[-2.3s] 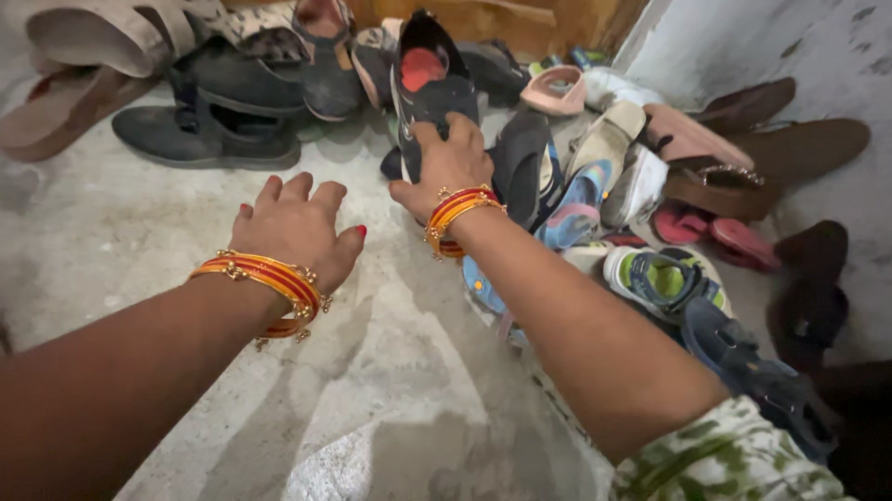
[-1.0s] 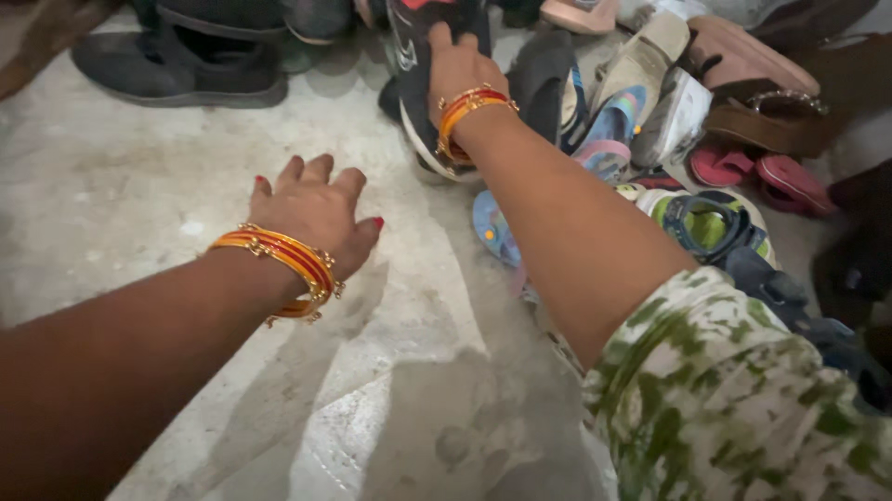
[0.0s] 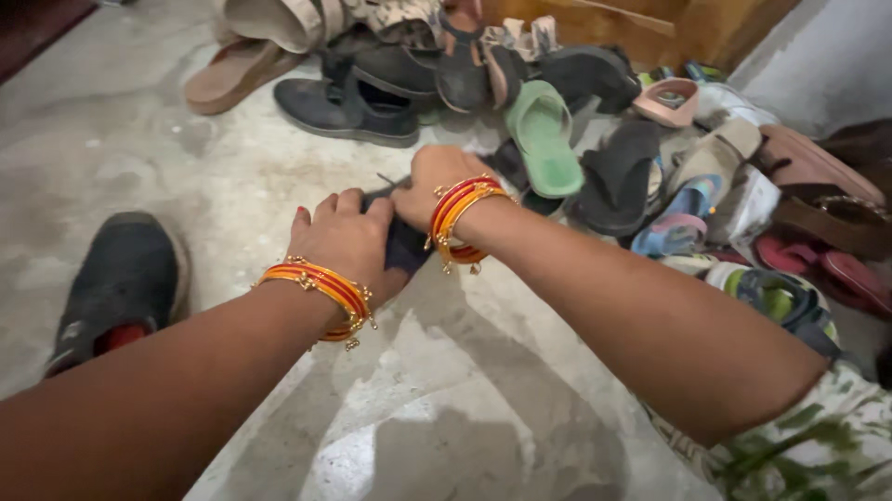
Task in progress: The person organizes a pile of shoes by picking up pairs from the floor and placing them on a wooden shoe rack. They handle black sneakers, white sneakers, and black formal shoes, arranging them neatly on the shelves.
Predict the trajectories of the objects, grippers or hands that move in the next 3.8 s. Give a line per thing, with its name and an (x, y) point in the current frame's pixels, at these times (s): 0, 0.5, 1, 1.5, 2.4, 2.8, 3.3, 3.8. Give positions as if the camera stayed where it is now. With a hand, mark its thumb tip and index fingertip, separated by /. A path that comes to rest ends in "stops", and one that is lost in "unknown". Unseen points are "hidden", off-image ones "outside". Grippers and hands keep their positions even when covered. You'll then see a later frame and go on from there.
black sneaker with red insole (right shoe): (407, 230) (330, 286) (302, 279) (262, 269) (191, 271) (152, 279) (160, 279) (58, 290)
black sneaker with red insole (left shoe): (118, 299) (118, 299) (118, 299) (118, 299) (127, 296) (118, 293) (115, 295) (45, 295)
left hand: (397, 282)/(382, 216) (268, 287)/(283, 257) (264, 320)/(281, 294) (224, 342)/(236, 313) (108, 406)/(104, 373) (108, 411)/(107, 366) (100, 386)/(117, 371) outside/(28, 374)
right hand: (399, 197)/(427, 188) (356, 246)/(356, 258) (318, 325)/(333, 307) (275, 337)/(278, 331) (178, 375)/(179, 353) (181, 387)/(172, 357) (186, 382)/(182, 358) (106, 379)/(83, 369)

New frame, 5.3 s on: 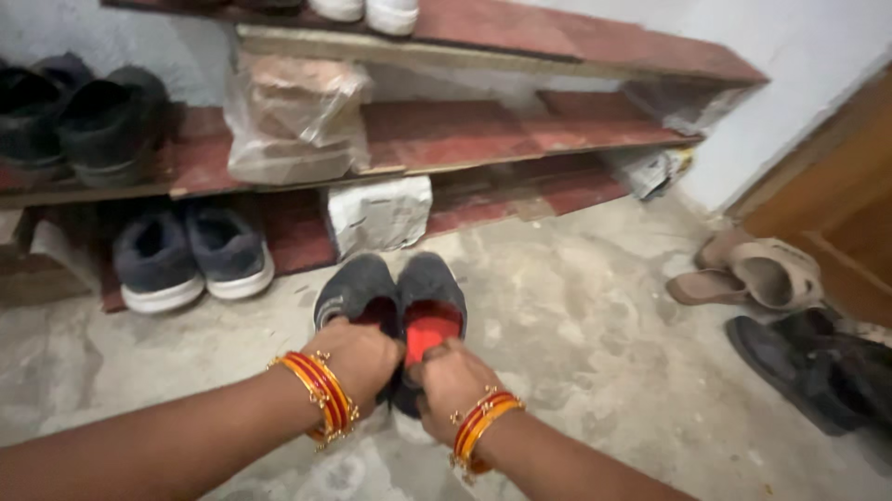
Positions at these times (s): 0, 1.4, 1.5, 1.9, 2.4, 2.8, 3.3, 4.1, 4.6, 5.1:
black sneaker with red insole (right shoe): (431, 317) (189, 258) (179, 243) (182, 225) (201, 210) (211, 203) (233, 212) (234, 204) (254, 203) (232, 209)
black sneaker with red insole (left shoe): (360, 309) (152, 305) (150, 294) (175, 272) (191, 241) (204, 232) (202, 225) (219, 236) (236, 243) (230, 229)
left hand: (362, 396)/(380, 375) (255, 378)/(236, 393) (254, 379)/(231, 396) (238, 341)/(228, 341) (230, 296)/(237, 285) (246, 268)/(257, 251) (242, 281)/(242, 226) (235, 294)/(256, 250) (247, 317)/(264, 263) (251, 276)/(250, 213)
right hand: (425, 404)/(420, 389) (271, 392)/(261, 369) (278, 385)/(266, 356) (291, 340)/(271, 320) (281, 292)/(272, 277) (296, 261)/(287, 251) (289, 279)/(333, 217) (299, 271)/(302, 258) (311, 230)/(309, 225) (293, 266)/(297, 227)

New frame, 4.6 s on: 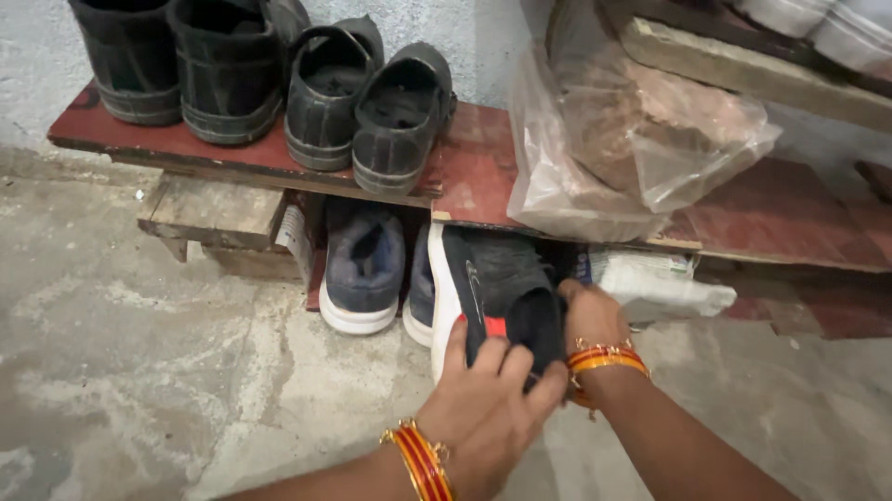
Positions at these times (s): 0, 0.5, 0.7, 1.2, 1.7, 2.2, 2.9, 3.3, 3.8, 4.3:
black sneaker with red insole (right shoe): (557, 271) (551, 285) (561, 292) (567, 278) (548, 287) (548, 288) (577, 282) stops
black sneaker with red insole (left shoe): (495, 299) (483, 273) (491, 262) (498, 256) (488, 260) (492, 261) (501, 256) (502, 277) stops
block wrapped in white printed sack: (648, 287) (648, 287) (648, 287) (648, 287) (648, 287) (648, 287) (648, 287) (644, 300) (670, 284) (672, 285)
left hand: (517, 431)/(557, 363) (515, 357)/(550, 284) (514, 335)/(551, 256) (535, 330)/(569, 267) (524, 344)/(538, 269) (531, 348)/(532, 288) (542, 310)/(564, 259) (653, 400)/(667, 374) (651, 326)/(662, 283) (652, 301)/(659, 262)
right hand: (568, 296)/(560, 285) (544, 344)/(559, 292) (547, 348)/(567, 287) (540, 339)/(569, 272) (521, 361)/(566, 299) (536, 339)/(568, 312) (575, 336)/(591, 275) (640, 373)/(636, 345) (681, 349)/(680, 274) (678, 333)/(670, 262)

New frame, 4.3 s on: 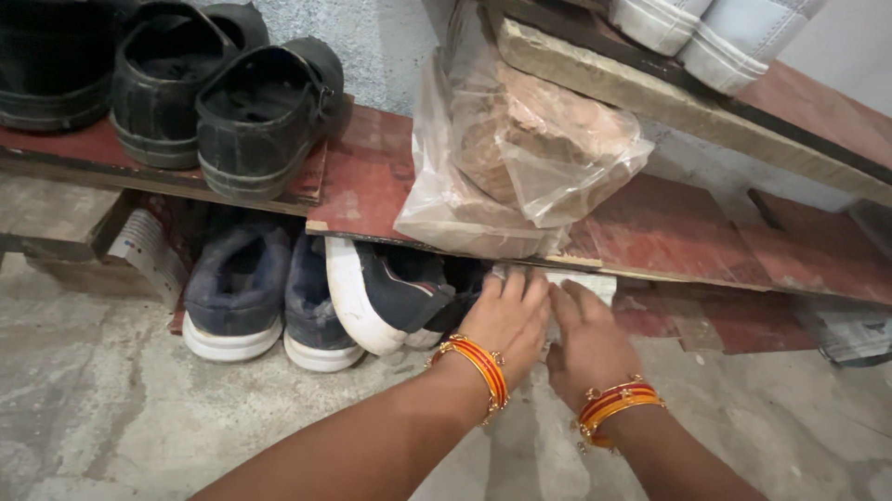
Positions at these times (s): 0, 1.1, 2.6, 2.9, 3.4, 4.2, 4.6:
left hand: (533, 324)/(541, 284) (520, 356)/(529, 284) (527, 367)/(524, 281) (567, 356)/(533, 275) (526, 303)/(514, 275) (504, 298)/(514, 278) (505, 322)/(517, 280)
right hand: (558, 356)/(551, 284) (537, 349)/(552, 273) (577, 339)/(593, 273) (577, 328)/(600, 278) (569, 292)/(586, 284) stops

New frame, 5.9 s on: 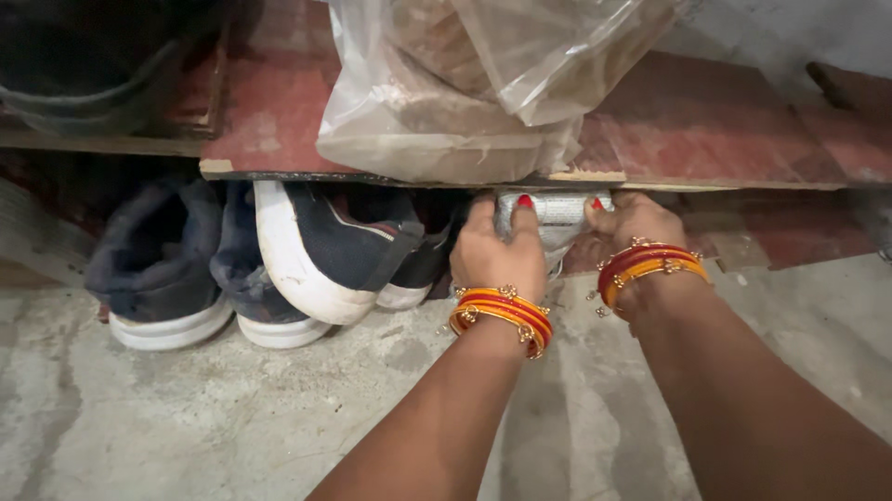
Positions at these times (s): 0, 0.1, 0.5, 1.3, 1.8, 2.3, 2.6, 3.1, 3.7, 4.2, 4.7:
block wrapped in white printed sack: (555, 230) (553, 231) (548, 238) (494, 206) stops
left hand: (526, 203)/(495, 195) (525, 205)/(495, 196) (532, 205)/(484, 182) (832, 252)/(741, 142) unknown
right hand: (590, 198)/(598, 194) (579, 203)/(595, 195) (603, 222)/(621, 207) (859, 265)/(827, 250) outside unknown

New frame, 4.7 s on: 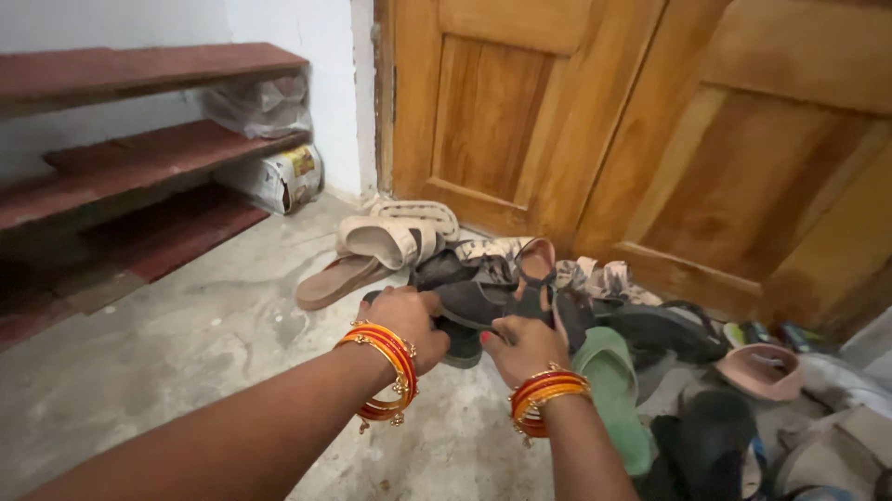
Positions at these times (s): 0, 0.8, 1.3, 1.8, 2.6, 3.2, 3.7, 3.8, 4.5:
black strap shoe: (453, 345) (453, 345) (426, 317) (433, 339) (370, 449) outside outside outside outside
left hand: (438, 342)/(436, 315) (382, 388)/(381, 356) (368, 414)/(372, 384) (360, 434)/(365, 397) outside/(322, 407) outside outside outside outside
right hand: (485, 335)/(497, 324) (433, 371)/(442, 339) (447, 382)/(446, 360) (454, 391)/(448, 379) (333, 435)/(355, 405) outside outside outside outside

